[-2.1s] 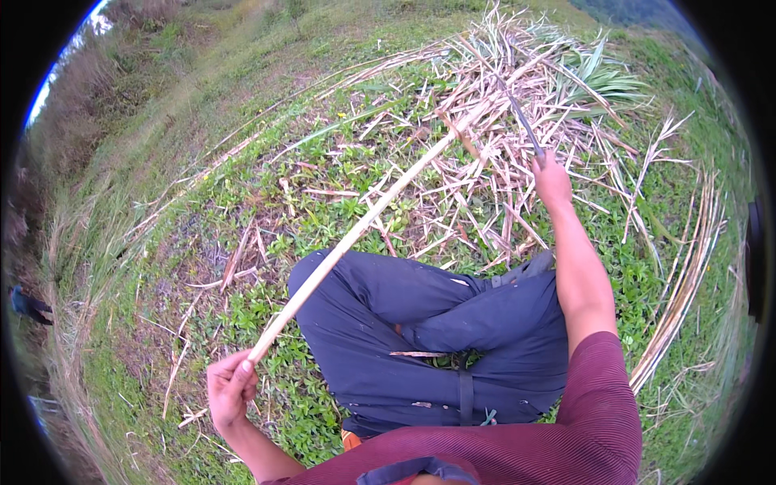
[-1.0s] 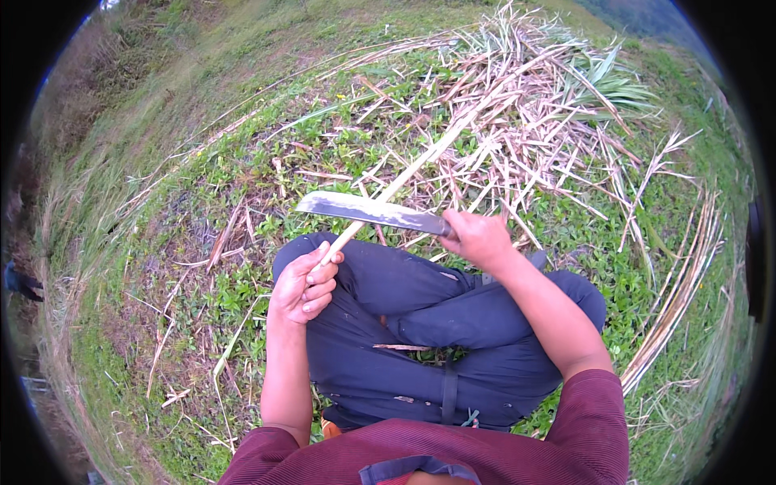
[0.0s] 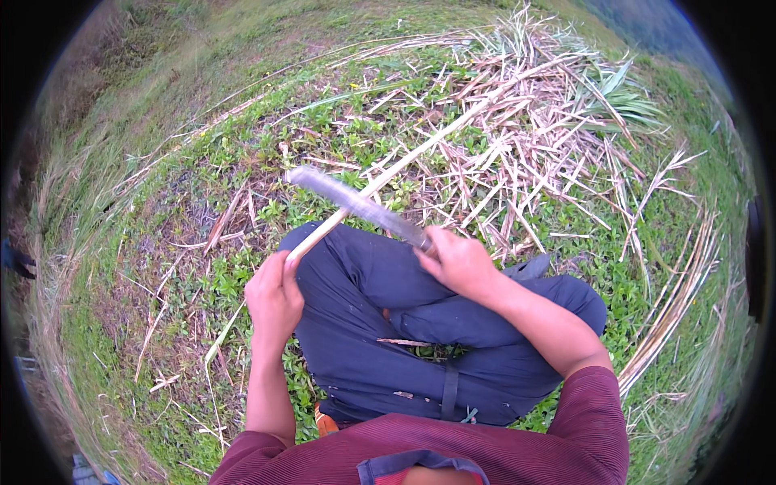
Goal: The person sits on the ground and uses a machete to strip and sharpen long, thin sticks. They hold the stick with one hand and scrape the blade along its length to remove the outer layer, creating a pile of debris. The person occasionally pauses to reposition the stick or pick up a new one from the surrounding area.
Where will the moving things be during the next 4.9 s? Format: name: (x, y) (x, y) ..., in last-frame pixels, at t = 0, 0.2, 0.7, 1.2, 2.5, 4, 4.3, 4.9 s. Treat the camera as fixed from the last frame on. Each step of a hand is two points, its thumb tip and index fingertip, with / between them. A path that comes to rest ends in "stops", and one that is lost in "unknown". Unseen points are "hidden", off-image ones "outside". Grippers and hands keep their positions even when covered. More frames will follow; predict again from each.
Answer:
machete with wooden handle: (370, 212) (369, 213) (384, 203) (406, 175) (393, 196) (414, 171) (394, 193) (349, 240)
long pale cane stick: (412, 156) (435, 149) (431, 143) (436, 148) (441, 151) (430, 164) (425, 149) (430, 158)
left hand: (292, 258)/(293, 257) (320, 225)/(324, 245) (308, 223)/(318, 252) (325, 226)/(336, 251) (321, 256)/(336, 268) (335, 262)/(340, 272) (322, 242)/(332, 267) (331, 233)/(344, 262)
right hand: (422, 254)/(430, 234) (430, 245)/(440, 231) (439, 243)/(447, 225) (446, 224)/(459, 215) (435, 250)/(447, 238) (467, 214)/(479, 206) (438, 242)/(450, 229) (409, 283)/(417, 259)

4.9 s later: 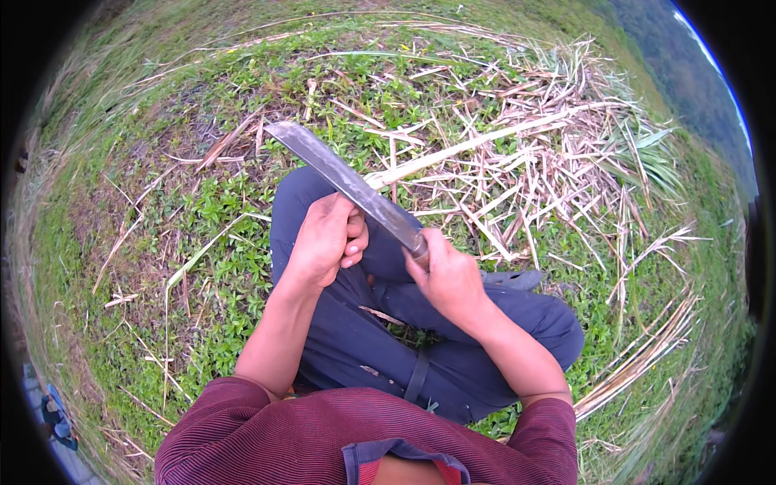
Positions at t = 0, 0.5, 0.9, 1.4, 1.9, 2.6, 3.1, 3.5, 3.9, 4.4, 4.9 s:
machete with wooden handle: (361, 194) (383, 184) (444, 153) (389, 181) (371, 191) (525, 139) (430, 155) (389, 183) (536, 157) (400, 191) (391, 186)
long pale cane stick: (478, 141) (484, 136) (484, 131) (491, 131) (491, 136) (490, 135) (483, 138) (495, 144) (494, 144) (498, 138) (503, 144)
left hand: (350, 180)/(353, 215) (350, 174)/(346, 208) (336, 172)/(335, 207) (366, 182)/(374, 200) (366, 184)/(376, 207) (353, 178)/(360, 209) (350, 177)/(349, 202) (362, 185)/(356, 209) (362, 186)/(364, 211) (375, 189)/(380, 192) (383, 191)/(392, 195)
right hand: (409, 256)/(425, 235) (444, 233)/(458, 217) (461, 214)/(475, 207) (423, 244)/(436, 227) (425, 243)/(439, 225) (516, 185)/(524, 190) (450, 214)/(463, 209) (443, 227)/(454, 211) (519, 198)/(528, 200) (434, 251)/(454, 239) (441, 253)/(461, 236)

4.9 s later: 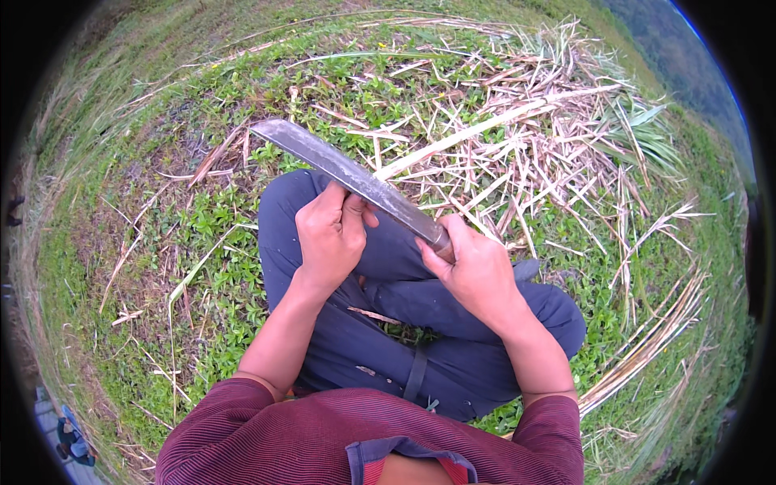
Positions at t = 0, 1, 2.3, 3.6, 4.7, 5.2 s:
machete with wooden handle: (366, 186) (422, 153) (373, 186) (383, 186) (492, 143) (488, 144)
long pale cane stick: (475, 130) (470, 123) (483, 132) (492, 143) (511, 151) (510, 153)
thin pale cane shaving: hidden hidden hidden hidden (374, 253) (386, 160)
left hand: (357, 191)/(366, 194) (347, 183)/(356, 185) (352, 192)/(357, 180) (381, 197)/(380, 192) (396, 222)/(394, 218) (371, 158)/(371, 156)
right hand: (423, 248)/(443, 229) (453, 217)/(473, 214) (419, 263)/(438, 246) (440, 255)/(461, 238) (461, 174)/(465, 191) (456, 182)/(463, 197)

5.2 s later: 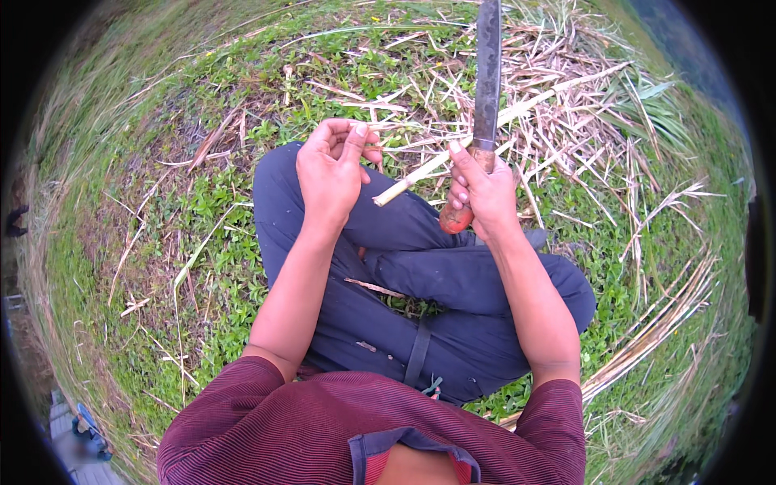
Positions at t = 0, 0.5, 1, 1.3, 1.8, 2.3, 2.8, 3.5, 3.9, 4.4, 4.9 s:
machete with wooden handle: (486, 107) (478, 124) (408, 124) (507, 92) (521, 97) (346, 150) (429, 107) (429, 116) (498, 82) (479, 83) (410, 99)
long pale cane stick: (509, 115) (506, 126) (488, 94) (434, 89) (398, 106) (350, 117) (377, 106) (415, 107) (389, 84) (337, 99) (334, 110)
thin pale cane shaving: (380, 126) (341, 44) hidden hidden hidden hidden hidden hidden hidden hidden hidden
left hand: (364, 125)/(365, 124) (350, 73)/(358, 79) (378, 157)/(366, 169) (278, 176)/(274, 189) (164, 248)/(164, 249) (134, 258)/(133, 248) (159, 218)/(159, 204) (371, 136)/(363, 137) (310, 117)/(287, 127) (217, 170)/(204, 175) (230, 178)/(221, 173)
right hand: (454, 146)/(463, 162) (447, 158)/(459, 176) (443, 175)/(463, 177) (511, 138)/(526, 154) (533, 137)/(542, 148) (404, 181)/(430, 176) (449, 140)/(470, 144) (443, 148)/(462, 153) (494, 120)/(505, 134) (486, 125)/(498, 139) (447, 144)/(468, 143)

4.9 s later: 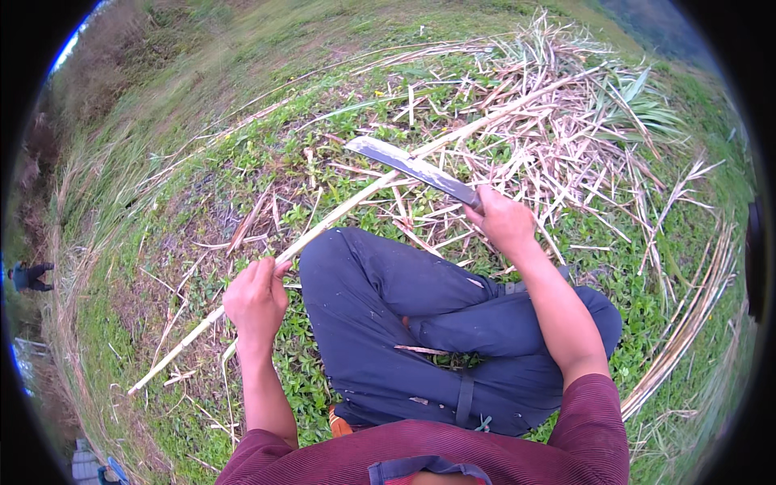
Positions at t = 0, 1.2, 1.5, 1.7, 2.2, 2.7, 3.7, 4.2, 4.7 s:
machete with wooden handle: (424, 173) (397, 202) (453, 158) (418, 184) (359, 246) (394, 251) (398, 217) (389, 215) (386, 231)
long pale cane stick: (361, 196) (354, 208) (347, 225) (339, 227) (337, 251) (325, 225) (345, 232) (341, 230) (360, 226)
narrow cane peel strip: hidden hidden hidden hidden hidden (268, 214) (407, 340) stops
left hand: (277, 267)/(269, 262) (300, 267)/(288, 255) (304, 268)/(296, 258) (303, 267)/(299, 252) (316, 257)/(313, 258) (291, 220)/(287, 226) (325, 252)/(305, 245) (328, 247)/(317, 243) (330, 254)/(323, 247)
right hand: (463, 209)/(482, 204) (444, 244)/(464, 240) (472, 212)/(491, 216) (453, 228)/(473, 229) (412, 293)/(425, 273) (451, 292)/(469, 275) (435, 274)/(456, 267) (432, 267)/(455, 260) (443, 267)/(462, 258)

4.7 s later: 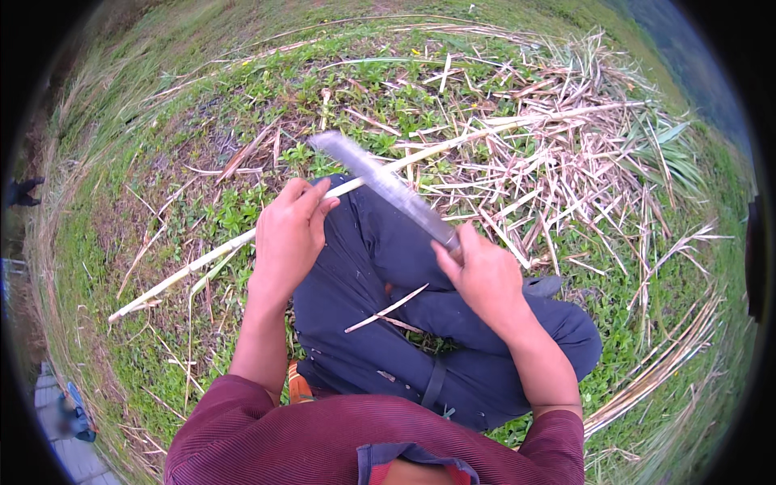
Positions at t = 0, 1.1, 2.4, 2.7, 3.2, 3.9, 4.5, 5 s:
machete with wooden handle: (394, 190) (465, 140) (510, 142) (517, 140) (503, 136) (426, 162) (415, 171) (524, 137)
long pale cane stick: (370, 178) (369, 160) (380, 162) (385, 170) (397, 165) (401, 163) (397, 169) (396, 160)
left hand: (329, 201)/(323, 192) (266, 214)/(264, 203) (238, 228)/(237, 231) (258, 219)/(255, 230) (272, 207)/(267, 229) (307, 196)/(298, 222) (304, 200)/(295, 226) (255, 210)/(250, 233)
right hand: (445, 243)/(467, 239) (494, 187)/(506, 194) (499, 190)/(511, 199) (518, 182)/(529, 192) (507, 183)/(516, 195) (453, 220)/(477, 220) (456, 224)/(478, 225) (526, 182)/(537, 195)

